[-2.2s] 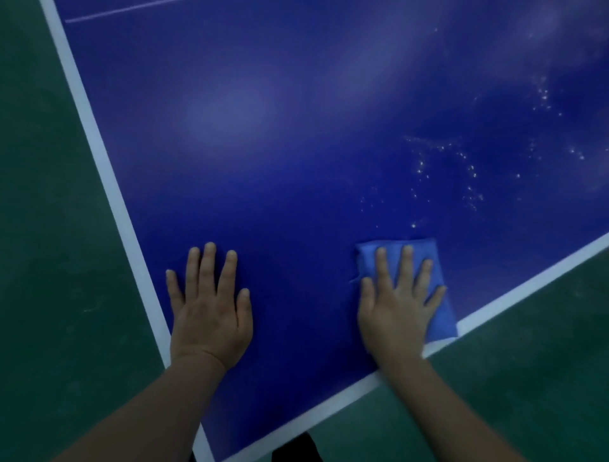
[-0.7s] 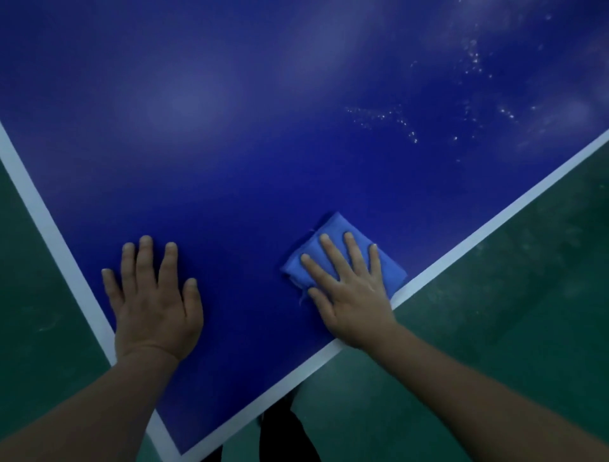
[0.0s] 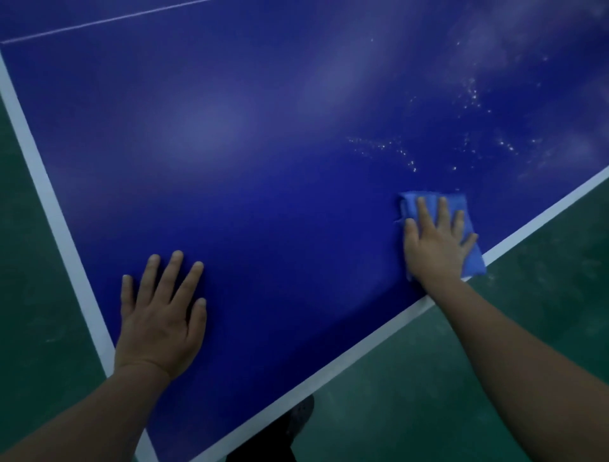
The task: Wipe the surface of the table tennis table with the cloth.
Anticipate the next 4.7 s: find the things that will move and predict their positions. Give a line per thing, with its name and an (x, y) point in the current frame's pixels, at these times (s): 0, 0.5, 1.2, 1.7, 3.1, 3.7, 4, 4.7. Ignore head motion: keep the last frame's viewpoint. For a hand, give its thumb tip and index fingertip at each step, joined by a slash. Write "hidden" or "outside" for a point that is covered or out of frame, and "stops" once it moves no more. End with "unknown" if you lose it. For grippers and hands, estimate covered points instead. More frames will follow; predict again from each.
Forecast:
folded blue cloth: (441, 235) (466, 227) (443, 152) (454, 176) (470, 202) (378, 55) (385, 95) (385, 29)
left hand: (200, 298)/(194, 265) (286, 239)/(264, 213) (283, 240)/(265, 217) (285, 237)/(265, 216) (290, 239)/(266, 215) (341, 134)/(308, 122) (334, 141)/(306, 132) (331, 146)/(304, 134)
right hand: (411, 222)/(422, 201) (437, 215)/(447, 195) (417, 141)/(428, 124) (427, 171)/(431, 149) (437, 201)/(436, 178) (366, 72)/(346, 61) (384, 118)/(360, 113) (364, 40)/(352, 29)

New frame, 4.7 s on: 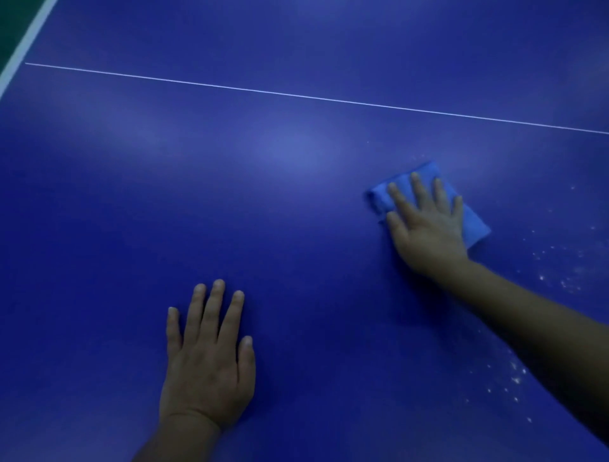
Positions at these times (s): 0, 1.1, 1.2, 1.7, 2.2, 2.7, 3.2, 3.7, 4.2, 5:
folded blue cloth: (428, 213) (475, 146) (465, 153) (467, 184) (444, 203) (343, 176) (383, 178) (450, 200) (470, 246) outside
left hand: (243, 338)/(231, 296) (245, 337)/(232, 295) (244, 339)/(231, 296) (245, 337)/(231, 295) (246, 336)/(231, 295) (241, 334)/(224, 290) (241, 333)/(227, 293) (243, 334)/(230, 294) (246, 336)/(230, 293) outside
right hand: (389, 215)/(391, 188) (446, 129)/(461, 114) (438, 135)/(454, 119) (433, 183)/(433, 160) (410, 206)/(410, 178) (310, 194)/(302, 167) (348, 186)/(343, 157) (417, 203)/(415, 173) (435, 247)/(431, 214) outside

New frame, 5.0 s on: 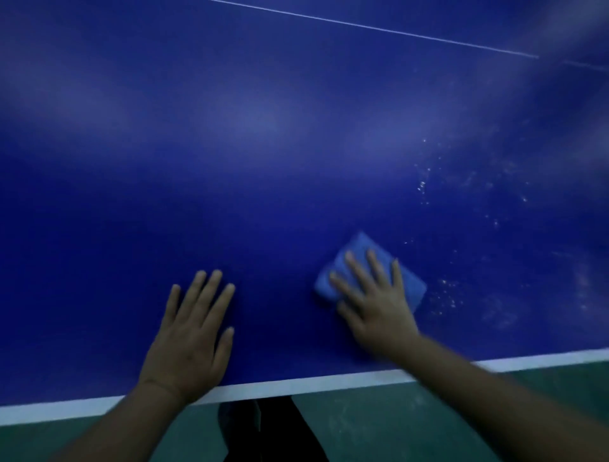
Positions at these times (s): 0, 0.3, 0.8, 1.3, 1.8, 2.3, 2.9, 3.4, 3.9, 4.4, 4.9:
folded blue cloth: (370, 287) (406, 260) (475, 335) (466, 317) (468, 303) (457, 297) (516, 254) (415, 200) (460, 165) (506, 172) (514, 164)
left hand: (232, 323)/(229, 285) (234, 331)/(238, 293) (232, 329)/(237, 292) (231, 328)/(237, 291) (231, 328)/(237, 291) (235, 329)/(234, 292) (346, 266)/(316, 234) (340, 266)/(316, 238) (335, 267)/(312, 239) (342, 240)/(315, 216) (357, 167)/(330, 141)
right hand: (340, 301)/(333, 272) (374, 253)/(376, 227) (448, 310)/(466, 290) (438, 302)/(448, 276) (440, 287)/(452, 264) (426, 283)/(435, 258) (490, 238)/(501, 218) (396, 216)/(379, 195) (435, 168)/(429, 147) (480, 165)/(485, 146) (488, 154)/(496, 137)

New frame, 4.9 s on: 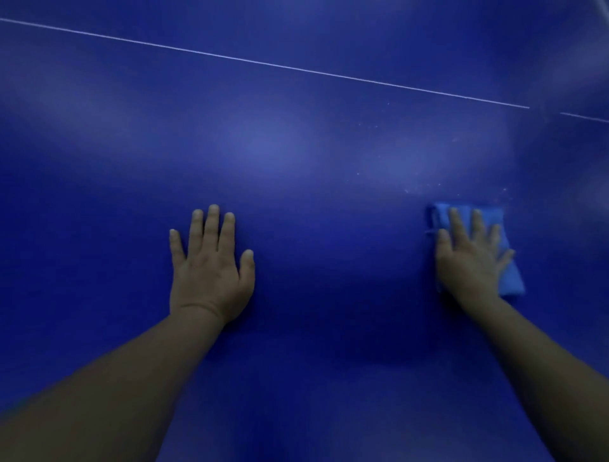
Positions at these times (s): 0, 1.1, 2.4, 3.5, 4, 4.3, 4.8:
folded blue cloth: (475, 249) (431, 172) (372, 113) (326, 103) (319, 123) (378, 102) (385, 216)
left hand: (247, 249)/(223, 211) (243, 252)/(233, 221) (243, 243)/(232, 218) stops
right hand: (442, 233)/(456, 210) (402, 154)/(418, 138) (345, 101)/(355, 82) (299, 110)/(291, 94) (291, 125)/(286, 105) (351, 90)/(357, 73) (366, 241)/(347, 225)

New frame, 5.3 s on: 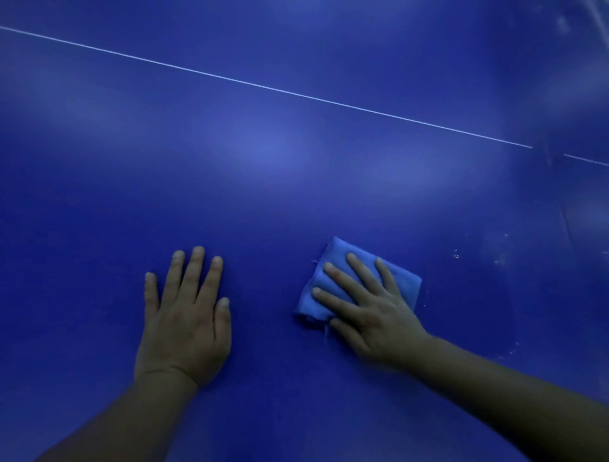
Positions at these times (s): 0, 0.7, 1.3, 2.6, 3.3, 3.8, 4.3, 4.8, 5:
folded blue cloth: (360, 291) (402, 185) (404, 280) outside outside outside outside outside outside
left hand: (223, 299)/(213, 261) (223, 298)/(212, 260) (224, 306)/(211, 254) outside/(202, 403) outside/(200, 410) outside stops
right hand: (332, 319)/(316, 290) (376, 189)/(371, 165) (371, 286)/(362, 252) outside/(363, 425) outside outside outside outside outside

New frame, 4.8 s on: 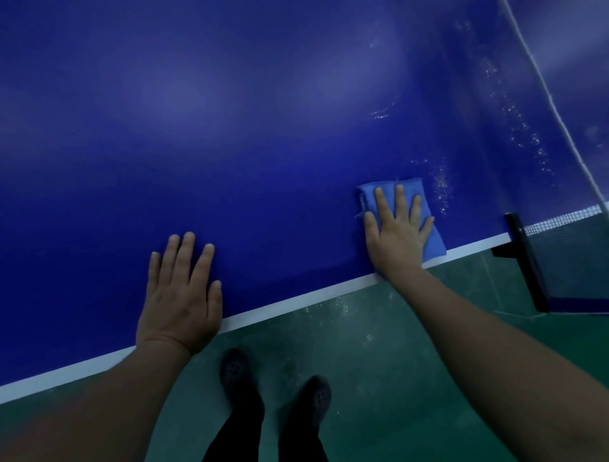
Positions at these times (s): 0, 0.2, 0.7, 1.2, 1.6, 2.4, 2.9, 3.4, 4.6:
folded blue cloth: (401, 222) (371, 235) (371, 170) (340, 15) (335, 11) outside outside outside (334, 44)
left hand: (215, 280)/(202, 247) (216, 281)/(203, 248) (261, 187)/(245, 170) (280, 65)/(253, 45) (278, 70)/(254, 56) stops
right hand: (369, 214)/(381, 189) (341, 243)/(340, 216) (349, 189)/(336, 167) (321, 24)/(308, 9) (315, 22)/(302, 8) outside outside outside (327, 66)/(307, 58)

